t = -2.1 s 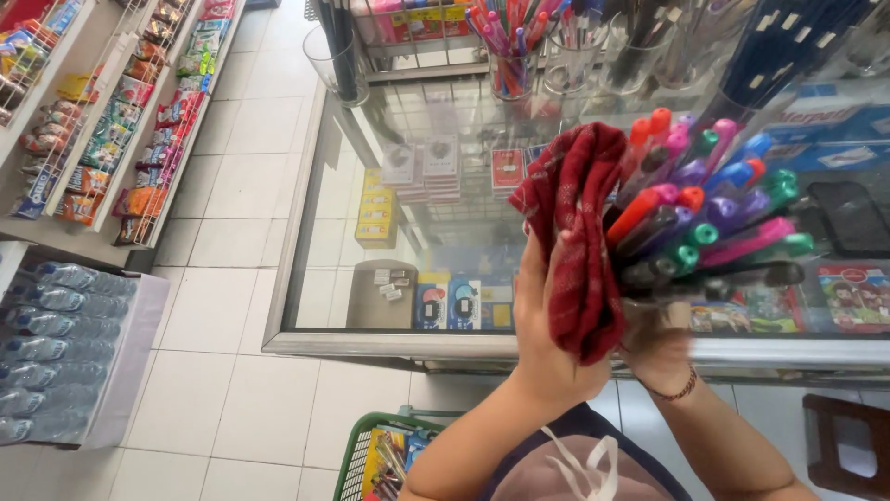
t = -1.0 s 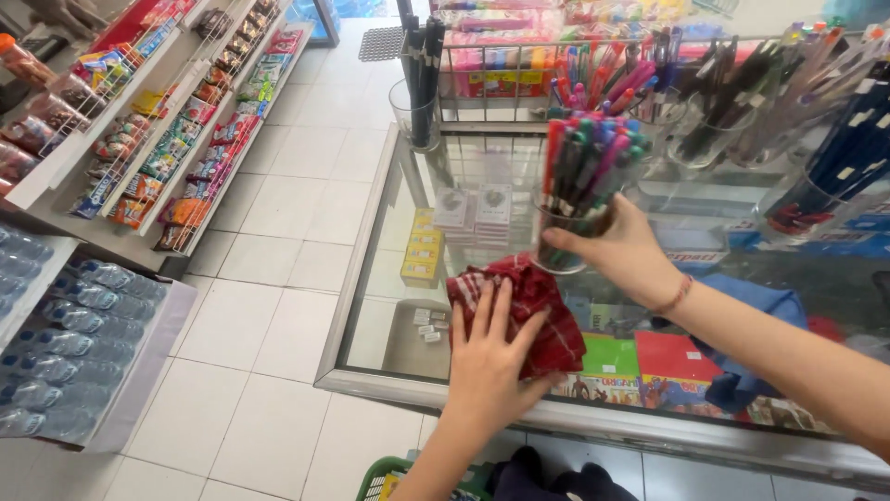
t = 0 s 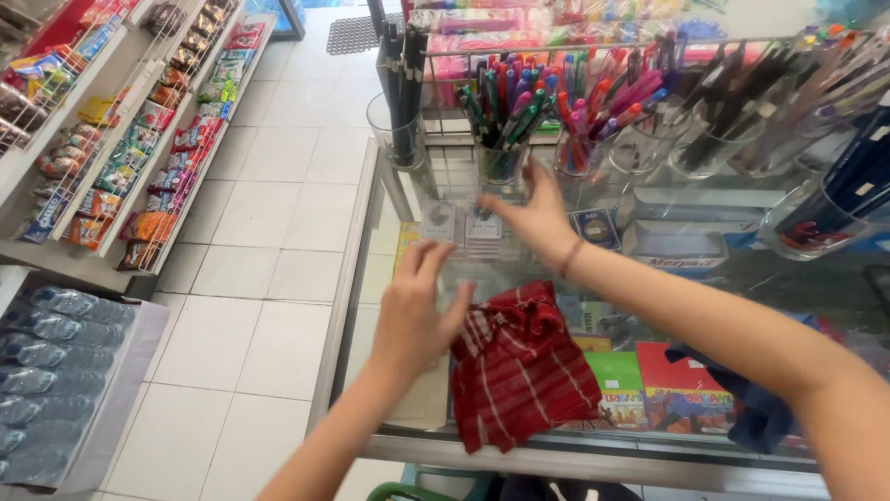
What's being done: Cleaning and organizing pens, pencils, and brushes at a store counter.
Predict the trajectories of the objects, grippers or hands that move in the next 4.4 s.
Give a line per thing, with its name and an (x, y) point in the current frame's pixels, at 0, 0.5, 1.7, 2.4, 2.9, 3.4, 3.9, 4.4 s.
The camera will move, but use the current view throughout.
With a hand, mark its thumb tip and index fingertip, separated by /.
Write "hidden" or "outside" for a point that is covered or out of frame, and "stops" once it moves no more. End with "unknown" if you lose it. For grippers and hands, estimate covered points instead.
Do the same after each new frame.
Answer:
blue cloth: (744, 401) (744, 401) outside hidden outside outside outside outside
glass of multicolored pens: (502, 135) (498, 123) (526, 149) stops
glass of navy blue pencils: (829, 202) (829, 202) (867, 227) outside outside outside outside outside
left hand: (475, 287)/(454, 244) (520, 166)/(487, 129) (819, 458)/(825, 357) outside outside outside outside outside
right hand: (483, 200)/(527, 149) (875, 279)/outside (836, 266)/(881, 208) outside outside outside outside outside

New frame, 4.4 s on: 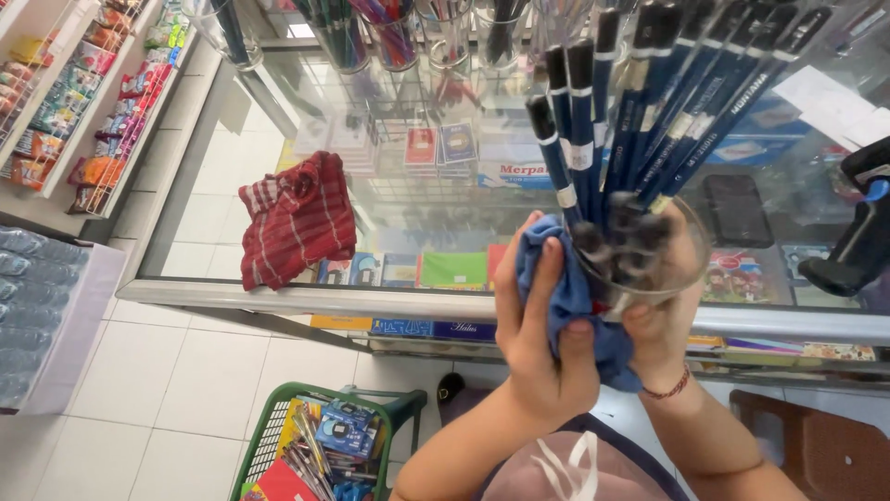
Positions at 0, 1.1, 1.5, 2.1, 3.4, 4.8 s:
red plaid cloth: (298, 220) (298, 220) (298, 220) (298, 220) (336, 203) (429, 194)
blue cloth: (567, 295) (548, 300) (554, 286) (541, 265) (464, 215) (464, 215)
glass of navy blue pencils: (633, 223) (632, 269) (615, 246) (614, 235) (538, 163) (460, 138)
left hand: (570, 306)/(542, 231) (527, 253)/(552, 199) (541, 288)/(532, 225) (510, 229)/(517, 180) (336, 193)/(315, 153) (414, 195)/(386, 148)
right hand: (637, 306)/(641, 199) (706, 301)/(623, 213) (671, 288)/(633, 205) (600, 289)/(617, 189) (550, 187)/(559, 142) (420, 172)/(475, 81)

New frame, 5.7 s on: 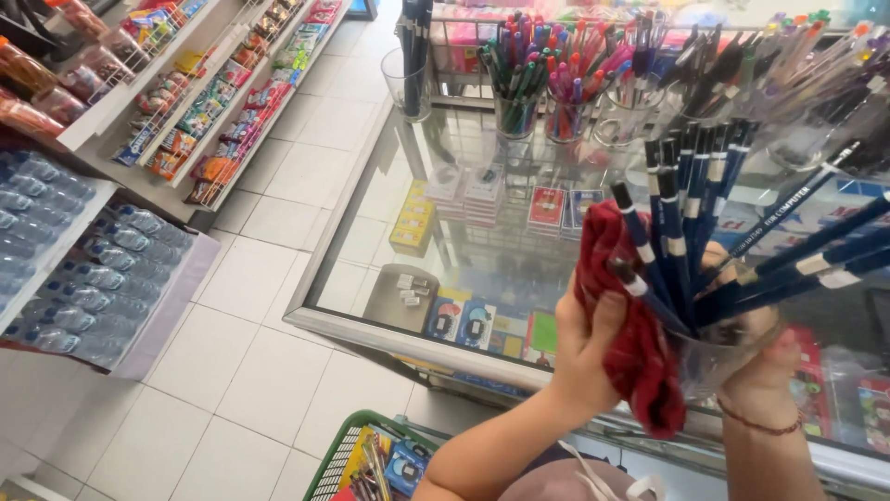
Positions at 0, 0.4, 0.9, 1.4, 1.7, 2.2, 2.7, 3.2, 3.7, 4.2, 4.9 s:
red plaid cloth: (629, 320) (641, 317) (633, 282) (651, 291) (665, 269) (617, 251) stops
glass of navy blue pencils: (702, 306) (707, 282) (722, 323) (841, 259) (796, 229) (571, 156) (446, 91) (453, 75) (458, 71) (461, 69) (462, 79)
left hand: (615, 284)/(633, 249) (649, 327)/(589, 252) (610, 242)/(646, 242) (665, 311)/(659, 250) (660, 303)/(653, 236) (495, 185)/(481, 148) (399, 106)/(396, 63) (410, 93)/(386, 55) (421, 102)/(388, 65) (425, 103)/(394, 68) (430, 105)/(386, 67)
right hand: (789, 334)/(698, 263) (708, 356)/(717, 248) (679, 375)/(749, 279) (802, 273)/(883, 225) (835, 227)/(769, 204) (555, 170)/(556, 141) (422, 126)/(457, 83) (423, 101)/(474, 60) (435, 104)/(490, 63) (441, 101)/(493, 62) (446, 122)/(490, 104)

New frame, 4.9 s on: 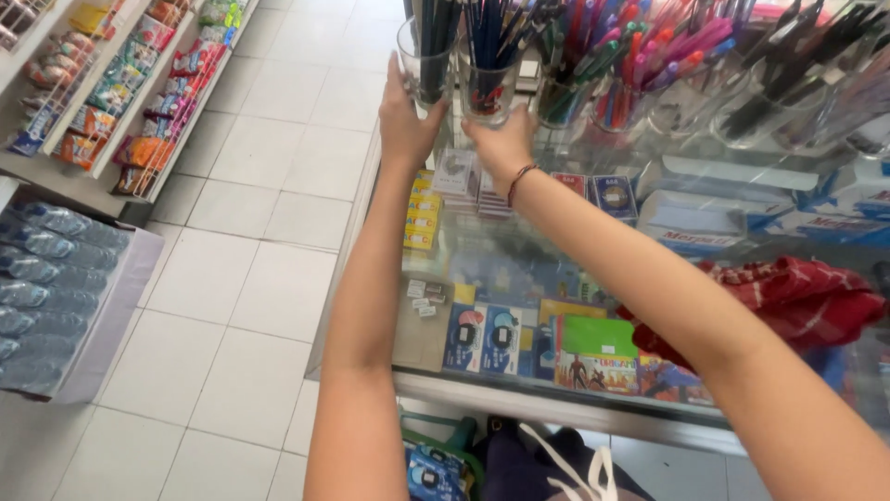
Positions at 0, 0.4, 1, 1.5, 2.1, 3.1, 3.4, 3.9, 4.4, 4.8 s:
glass of navy blue pencils: (489, 72) (490, 132) hidden hidden hidden hidden hidden hidden hidden hidden
glass with a few dark pencils: (428, 56) (441, 133) hidden hidden hidden hidden hidden hidden hidden hidden
left hand: (445, 101)/(390, 52) (444, 207)/(393, 129) outside outside outside outside outside outside outside outside
right hand: (464, 122)/(514, 100) (586, 365)/(548, 297) (685, 491)/(641, 469) outside outside outside outside outside outside outside

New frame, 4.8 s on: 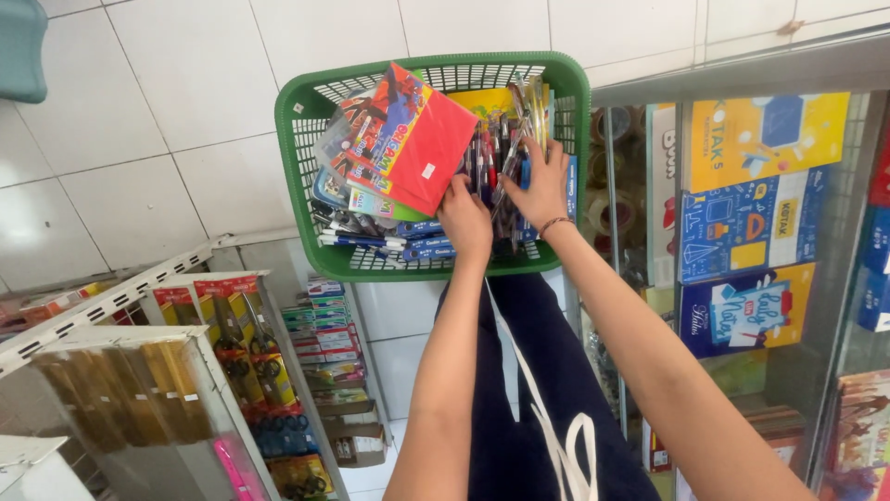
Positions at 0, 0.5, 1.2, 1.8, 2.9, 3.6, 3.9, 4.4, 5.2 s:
bunch of dark pencils: hidden hidden hidden hidden hidden hidden (551, 86) (588, 93) (568, 153)
bunch of clear and yellow pens: (531, 118) (535, 124) (547, 122) (547, 116) (548, 94) (581, 106) stops
red origami paper pack: (417, 141) (417, 145) (424, 147) (423, 145) (432, 118) (418, 114) stops
left hand: (473, 195)/(469, 181) (475, 195)/(461, 188) (471, 188)/(457, 187) (463, 197)/(462, 195) (476, 200)/(463, 193) (480, 189)/(470, 182) (505, 184)/(501, 169) (505, 169)/(503, 169) (483, 165)/(481, 166)
right hand: (503, 179)/(525, 138) (504, 183)/(531, 137) (513, 180)/(499, 163) (515, 178)/(505, 168) (516, 165)/(503, 137) (490, 143)/(486, 117) (542, 103)/(539, 91) (586, 81)/(575, 94) (561, 107)/(566, 133)

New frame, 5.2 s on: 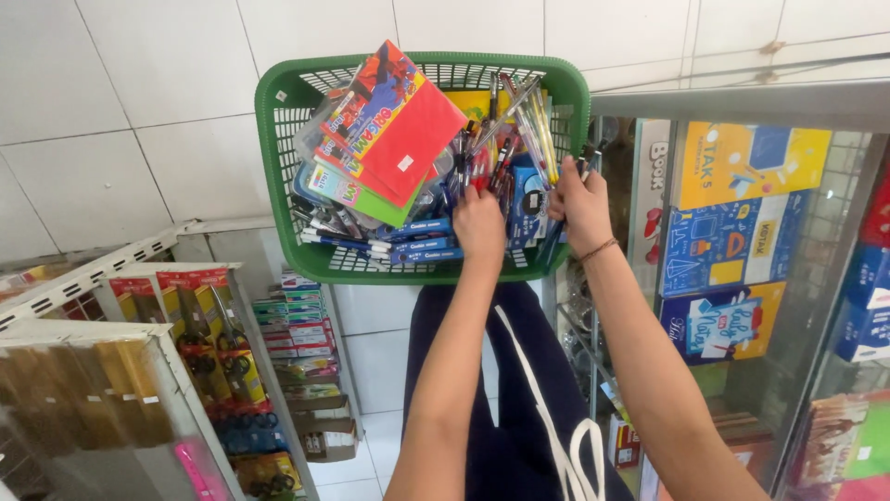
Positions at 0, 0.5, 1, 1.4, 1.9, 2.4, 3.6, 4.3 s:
bunch of dark pencils: (567, 202) (545, 201) (590, 227) (584, 239) (571, 245) (580, 288) hidden hidden
left hand: (487, 197)/(485, 198) (493, 197)/(490, 199) (489, 207)/(485, 200) (487, 206)/(481, 202) (497, 200)/(498, 202) (504, 228)/(497, 228) unknown
right hand: (569, 158)/(569, 183) (549, 174)/(553, 163) (605, 186)/(590, 205) (597, 202)/(580, 217) (578, 211)/(571, 210) (593, 263)/(595, 253) unknown

